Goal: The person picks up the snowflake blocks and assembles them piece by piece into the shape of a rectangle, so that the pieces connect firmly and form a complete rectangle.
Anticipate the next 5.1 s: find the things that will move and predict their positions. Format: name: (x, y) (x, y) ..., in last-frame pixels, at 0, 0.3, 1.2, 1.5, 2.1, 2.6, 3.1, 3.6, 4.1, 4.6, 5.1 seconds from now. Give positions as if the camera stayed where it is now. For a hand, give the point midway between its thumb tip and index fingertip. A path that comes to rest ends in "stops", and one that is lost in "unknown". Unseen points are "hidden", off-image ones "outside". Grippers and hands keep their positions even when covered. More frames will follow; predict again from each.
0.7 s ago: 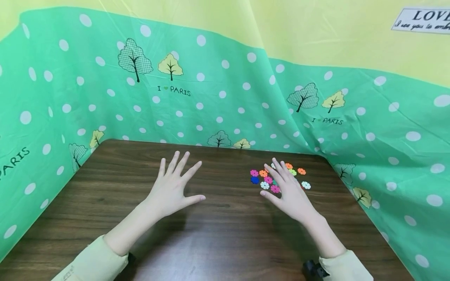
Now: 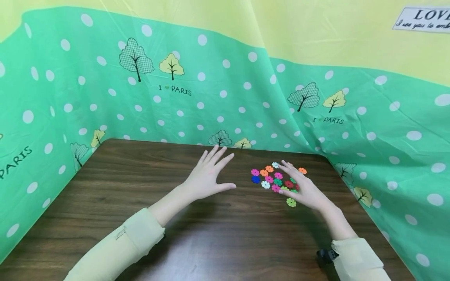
blue snowflake block: (256, 180) (256, 180) (256, 180) (256, 181) (255, 188) (250, 191) (249, 191) (241, 189) (231, 188) (219, 184) (214, 183)
yellow-green snowflake block: (284, 190) (284, 190) (284, 190) (284, 190) (284, 189) (285, 189) (286, 188) (280, 181) (269, 169) (254, 174) (240, 181)
left hand: (242, 170) (253, 173) (264, 183) (264, 185) (261, 189) (258, 193) (258, 191) (249, 188) (238, 187) (226, 182) (220, 180)
right hand: (286, 180) (292, 180) (289, 189) (290, 190) (291, 192) (292, 190) (292, 189) (287, 182) (275, 171) (259, 176) (245, 181)

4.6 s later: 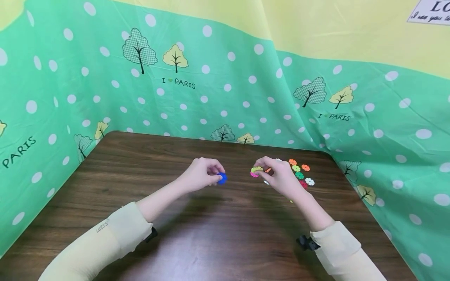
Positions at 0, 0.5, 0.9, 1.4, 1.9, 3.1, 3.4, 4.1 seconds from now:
blue snowflake block: (222, 179) (216, 177) (217, 175) (217, 178) (216, 179) (219, 183) (215, 182) (205, 176)
yellow-green snowflake block: (257, 169) (243, 176) (233, 176) (228, 176) (226, 179) (226, 183) (223, 182) (213, 173)
left hand: (229, 177) (222, 175) (222, 174) (222, 176) (223, 178) (225, 181) (221, 178) (214, 174)
right hand: (262, 172) (248, 177) (238, 177) (235, 178) (233, 181) (234, 186) (241, 183) (266, 177)

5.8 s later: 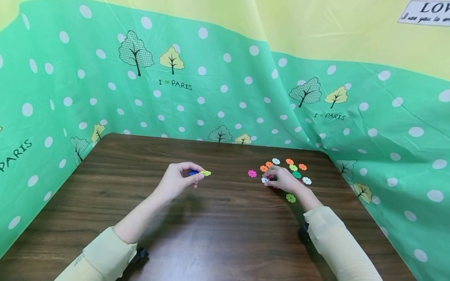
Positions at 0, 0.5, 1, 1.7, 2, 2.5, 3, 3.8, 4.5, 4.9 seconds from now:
blue snowflake block: (194, 173) (192, 173) (193, 174) (194, 172) (195, 171) (199, 170) (202, 172) (204, 176) (204, 178) (200, 176)
yellow-green snowflake block: (205, 173) (204, 174) (204, 175) (205, 173) (207, 172) (211, 171) (214, 172) (216, 177) (216, 178) (212, 176)
white snowflake block: (265, 180) (267, 179) (266, 173) (260, 165) (252, 165) (238, 166) (229, 172) (224, 177) (224, 178) (221, 176)
left hand: (210, 175) (209, 176) (209, 177) (212, 175) (213, 173) (217, 173) (221, 173) (224, 178) (224, 179) (221, 177)
right hand: (271, 182) (272, 180) (273, 173) (267, 166) (260, 165) (246, 166) (236, 171) (230, 175) (230, 175) (239, 174)

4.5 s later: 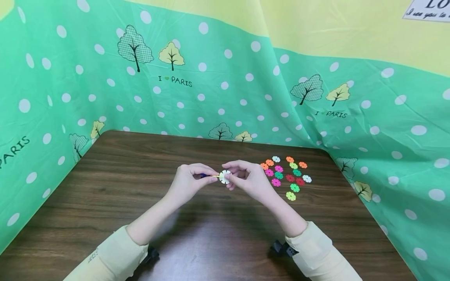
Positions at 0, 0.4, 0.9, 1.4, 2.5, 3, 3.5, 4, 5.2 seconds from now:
blue snowflake block: (204, 176) (200, 174) (198, 172) (196, 172) (193, 172) (195, 175) (195, 176) (194, 174) (199, 171)
yellow-green snowflake block: (216, 176) (212, 174) (209, 173) (206, 172) (204, 171) (206, 175) (206, 175) (205, 174) (210, 170)
white snowflake block: (225, 177) (222, 175) (218, 174) (215, 172) (213, 172) (214, 176) (214, 177) (214, 175) (219, 172)
pink snowflake block: (276, 183) (276, 183) (276, 183) (276, 183) (276, 183) (277, 181) (276, 181) (271, 172) (247, 168)
left hand: (224, 177) (221, 175) (217, 175) (215, 175) (213, 174) (215, 177) (214, 178) (215, 176) (220, 172)
right hand: (231, 173) (239, 172) (258, 168) (273, 172) (282, 183) (282, 183) (280, 184) (275, 175) (252, 170)

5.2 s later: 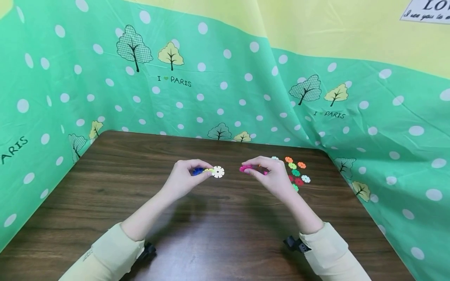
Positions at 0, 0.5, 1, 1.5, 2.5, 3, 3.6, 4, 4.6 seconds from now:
pink snowflake block: (245, 168) (236, 171) (234, 172) (233, 174) (232, 174) (224, 172) (219, 172) stops
right hand: (251, 170) (240, 173) (239, 175) (238, 176) (238, 175) (259, 172) (286, 182) (295, 189) (296, 195)

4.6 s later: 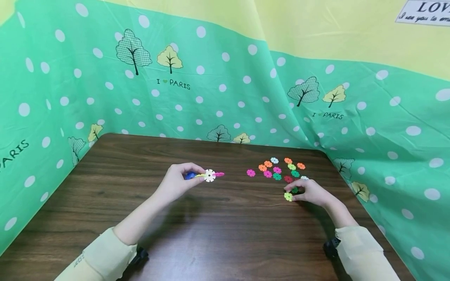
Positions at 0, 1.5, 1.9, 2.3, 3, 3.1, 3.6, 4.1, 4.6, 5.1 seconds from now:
blue snowflake block: (190, 176) (189, 175) (190, 175) (192, 175) (195, 175) (196, 175) (198, 178) (198, 179) stops
white snowflake block: (210, 176) (209, 173) (210, 173) (212, 174) (214, 175) (216, 175) (218, 178) (216, 182) stops
yellow-green snowflake block: (288, 196) (277, 179) (269, 171) (260, 164) (243, 171) (240, 172) (236, 175) (232, 177) stops
left hand: (212, 177) (213, 174) (215, 173) (217, 173) (220, 174) (221, 174) (224, 177) (226, 182) stops
right hand: (296, 196) (286, 180) (278, 170) (269, 163) (250, 170) (248, 171) (242, 173) (238, 176) stops

